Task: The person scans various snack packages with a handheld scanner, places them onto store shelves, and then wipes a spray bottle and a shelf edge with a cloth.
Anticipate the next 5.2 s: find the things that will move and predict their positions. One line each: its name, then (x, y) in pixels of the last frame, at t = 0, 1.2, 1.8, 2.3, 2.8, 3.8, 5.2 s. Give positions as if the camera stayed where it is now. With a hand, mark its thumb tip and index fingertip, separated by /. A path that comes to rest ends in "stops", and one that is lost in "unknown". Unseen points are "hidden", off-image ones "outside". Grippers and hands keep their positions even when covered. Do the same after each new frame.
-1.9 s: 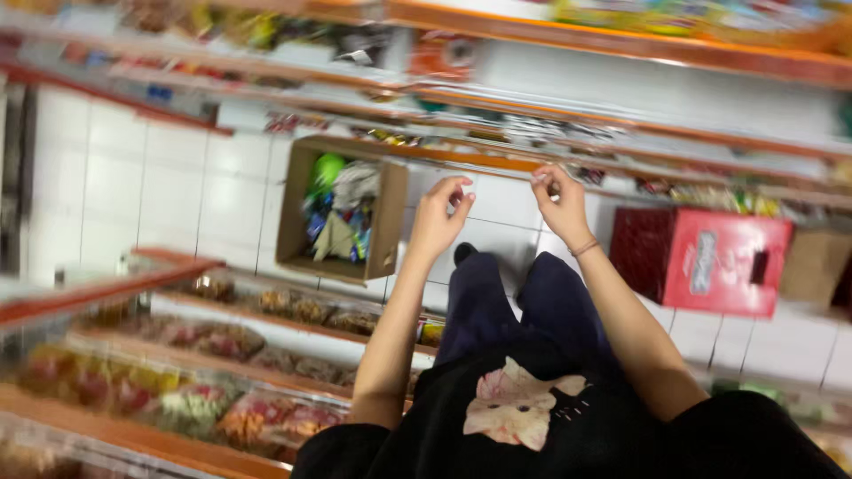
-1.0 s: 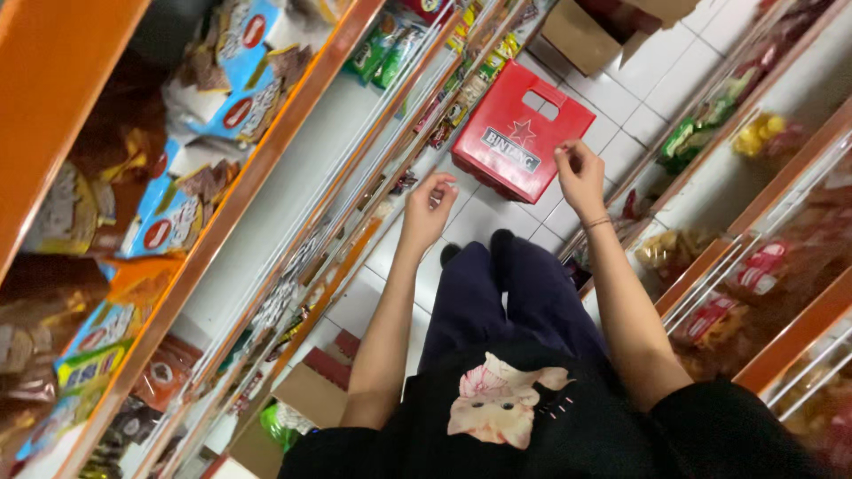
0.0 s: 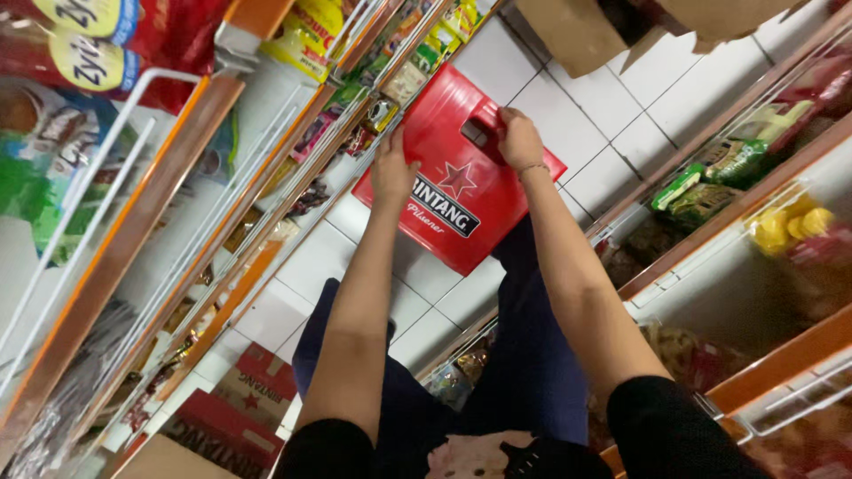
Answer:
red Bintang plastic crate: (455, 170) (421, 248) (406, 268) (435, 451) stops
open brown cardboard box of supplies: (173, 463) (173, 463) (173, 463) (173, 463) (173, 463) (315, 381) (302, 469)
left hand: (419, 165)/(397, 124) (365, 233)/(347, 199) (344, 253)/(330, 234) (326, 321)/(288, 314) (325, 464)/outside (399, 343)/(396, 337) (379, 312)/(384, 304)
right hand: (501, 127)/(497, 107) (419, 189)/(395, 170) (387, 224)/(357, 212) (299, 297)/(280, 287) (292, 462)/outside (242, 397)/(227, 399) (346, 422)/(334, 429)

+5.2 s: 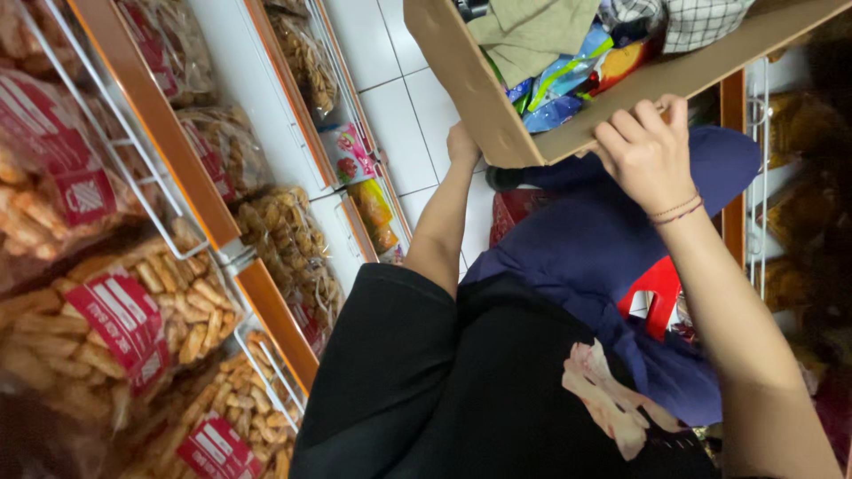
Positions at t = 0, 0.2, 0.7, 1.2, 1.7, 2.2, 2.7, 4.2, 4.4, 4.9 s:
open brown cardboard box of supplies: (599, 67) (595, 65) (574, 92) (571, 106) stops
green spray bottle: outside outside outside outside (555, 20) (565, 40) (795, 161) outside outside outside
beige cleaning cloth: (535, 32) (535, 32) (535, 32) (539, 104) (578, 134) (575, 139) hidden hidden hidden hidden
left hand: (485, 121)/(478, 123) (487, 123)/(479, 122) (434, 76)/(425, 56) (494, 94)/(493, 97) (469, 42)/(476, 21) (476, 48)/(480, 41) (722, 210)/(776, 178) outside outside outside
right hand: (591, 144)/(609, 137) (589, 148)/(602, 140) (549, 190)/(560, 181) (509, 216)/(523, 181) (567, 145)/(567, 119) (544, 148)/(583, 92) (594, 155)/(700, 114) outside outside (826, 319)/outside

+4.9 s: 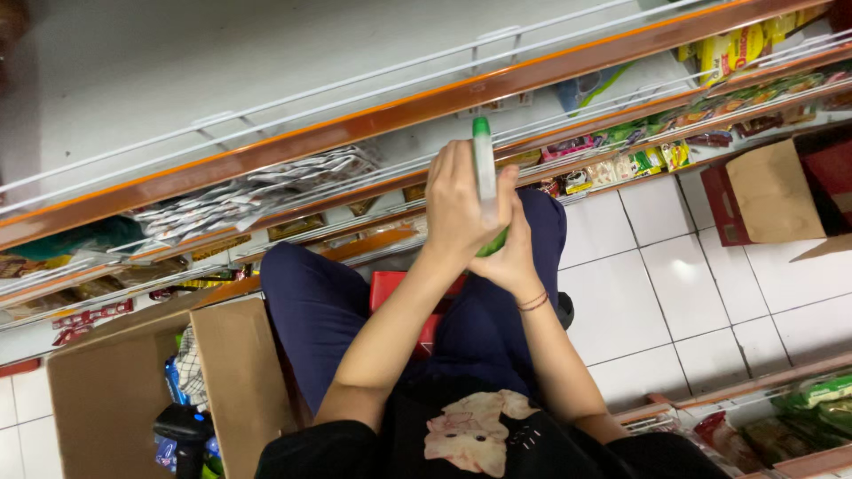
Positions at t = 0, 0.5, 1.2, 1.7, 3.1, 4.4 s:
green spray bottle: (489, 224) (525, 198) (559, 175) (428, 197) (238, 281) (327, 176)
left hand: (514, 169)/(481, 155) (572, 139)/(545, 120) (631, 111)/(605, 82) (454, 128)/(419, 81) (152, 247)/(154, 246) (370, 139)/(357, 118)
right hand: (453, 249)/(496, 187) (481, 209)/(546, 160) (506, 174)/(582, 140) (393, 212)/(452, 146) (230, 324)/(210, 259) (304, 175)/(352, 157)

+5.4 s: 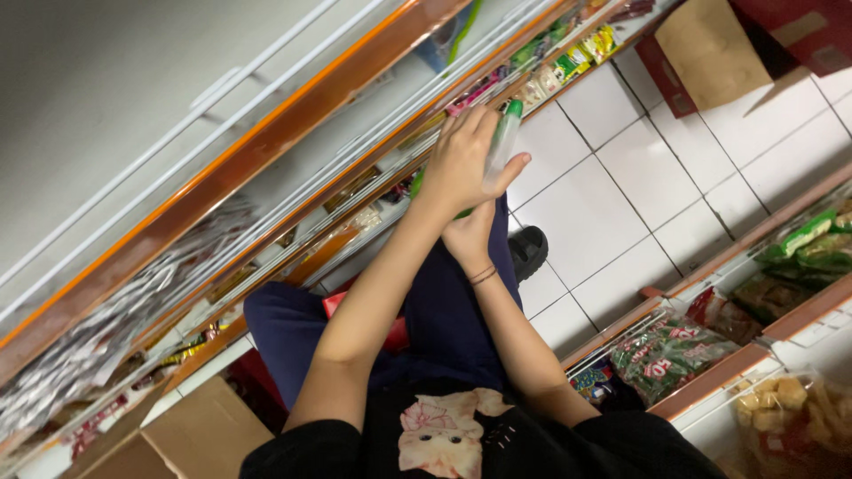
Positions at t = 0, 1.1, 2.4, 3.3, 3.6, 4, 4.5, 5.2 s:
green spray bottle: (455, 184) outside (302, 410) outside stops
beige cleaning cloth: hidden hidden (319, 316) (223, 478) (134, 456) (88, 471) (152, 441) outside
left hand: (526, 159)/(498, 121) outside (301, 350)/(261, 360) outside/(191, 475) outside/(119, 470) (144, 413)/outside (189, 392)/(116, 445) (88, 465)/outside
right hand: (428, 197)/(465, 164) (297, 417)/(251, 424) (295, 300)/(297, 291) (253, 455)/(238, 456) outside (208, 444)/(157, 412) (215, 444)/(168, 404) (206, 445)/(159, 406)

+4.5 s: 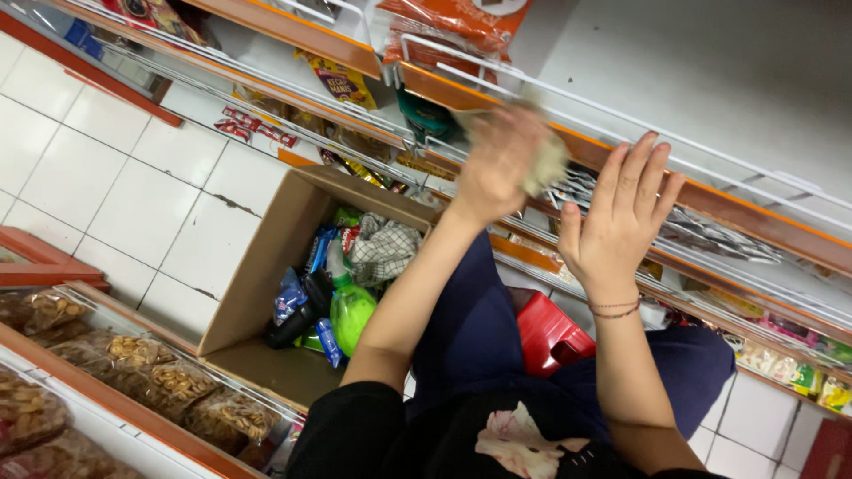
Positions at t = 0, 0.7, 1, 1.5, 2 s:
beige cleaning cloth: (530, 144) (460, 80) (515, 120) (509, 130) (540, 141)
left hand: (529, 157)/(526, 117) (478, 101)/(433, 64) (499, 117)/(513, 86) (500, 149)/(538, 130) (525, 181)/(565, 143)
right hand: (569, 194)/(625, 142) (563, 188)/(619, 136) (567, 190)/(623, 139) (573, 193)/(620, 139) (595, 202)/(615, 163)

